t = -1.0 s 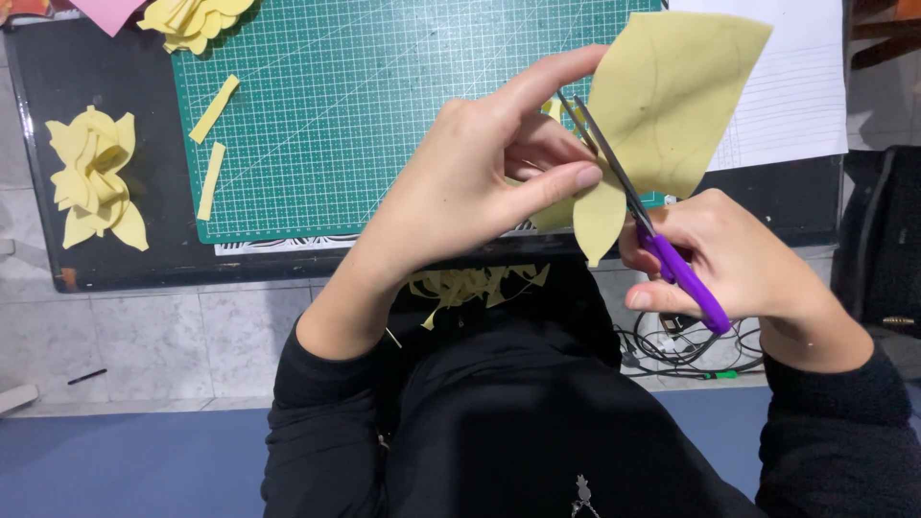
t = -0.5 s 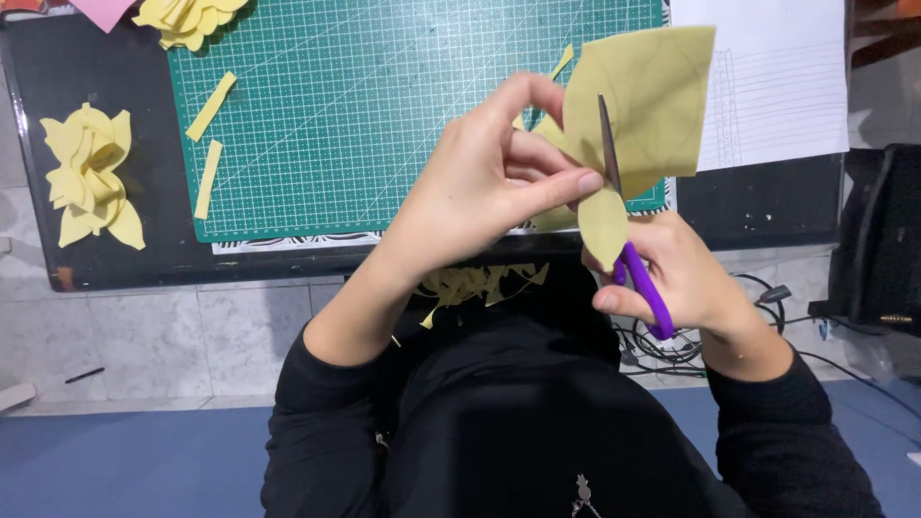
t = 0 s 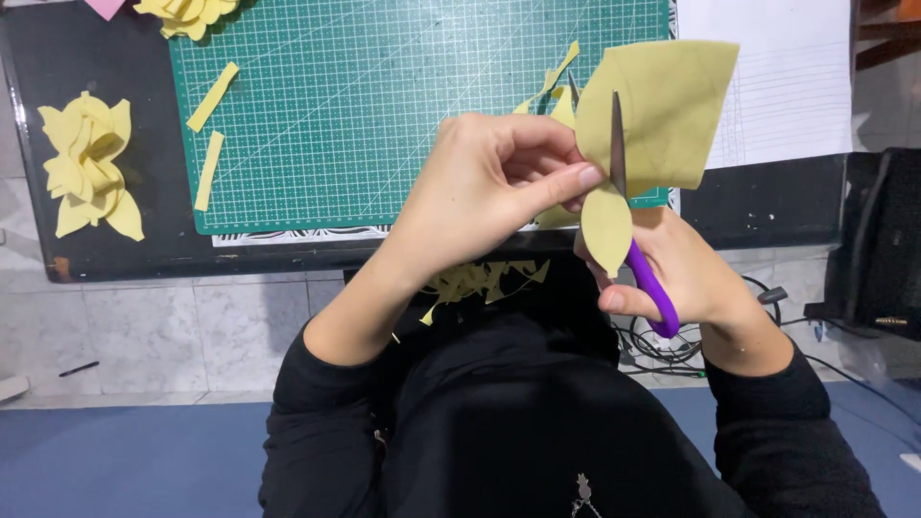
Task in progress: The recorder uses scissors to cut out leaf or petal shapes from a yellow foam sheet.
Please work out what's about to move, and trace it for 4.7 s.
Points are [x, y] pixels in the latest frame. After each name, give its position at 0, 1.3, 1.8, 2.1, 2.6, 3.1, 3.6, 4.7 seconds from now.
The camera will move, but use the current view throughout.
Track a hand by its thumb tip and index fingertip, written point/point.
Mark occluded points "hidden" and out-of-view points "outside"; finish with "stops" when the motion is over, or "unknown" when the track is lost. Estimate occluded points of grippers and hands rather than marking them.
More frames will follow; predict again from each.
purple-handled scissors: [627, 230] [625, 185] [625, 191] [624, 206] [618, 208] [622, 203] [628, 199] [635, 202]
yellow foam sheet: [645, 127] [647, 123] [644, 119] [648, 124] [642, 125] [645, 129] [641, 130] [639, 144]
left hand: [590, 178]/[590, 165] [602, 170]/[596, 182] [607, 152]/[607, 147] [613, 161]/[605, 164] [609, 161]/[608, 161] [613, 165]/[611, 164] [607, 163]/[605, 165] [609, 173]/[601, 178]
right hand: [598, 302]/[597, 276] [579, 290]/[593, 270] [574, 290]/[593, 272] [598, 298]/[582, 263] [594, 291]/[575, 264] [599, 291]/[576, 255] [594, 292]/[597, 269] [607, 293]/[615, 282]

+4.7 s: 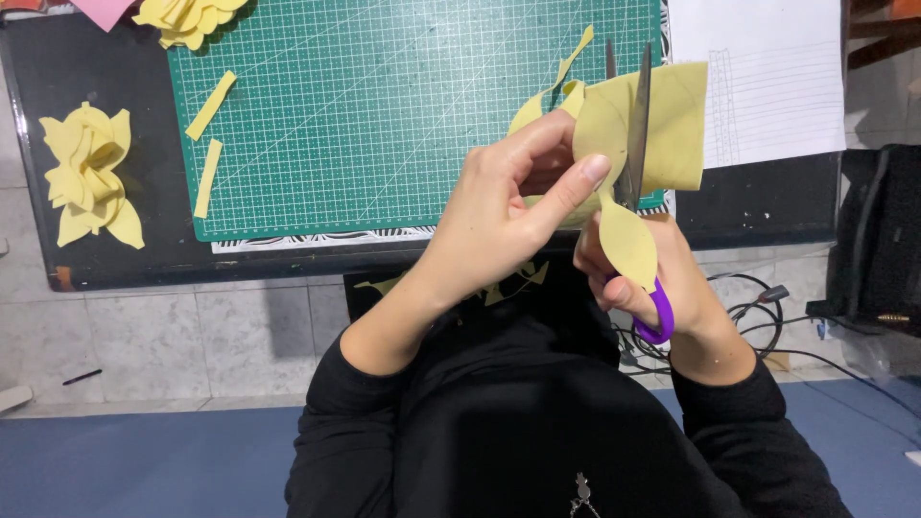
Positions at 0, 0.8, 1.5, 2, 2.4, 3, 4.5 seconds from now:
yellow foam sheet: [633, 141] [638, 150] [639, 157] [633, 159] [623, 167] [619, 174] [615, 182]
right hand: [604, 289]/[613, 279] [611, 286]/[617, 279] [617, 294]/[588, 258] [615, 294]/[608, 277] [610, 296]/[620, 274] [612, 293]/[624, 258] [592, 278]/[594, 240]

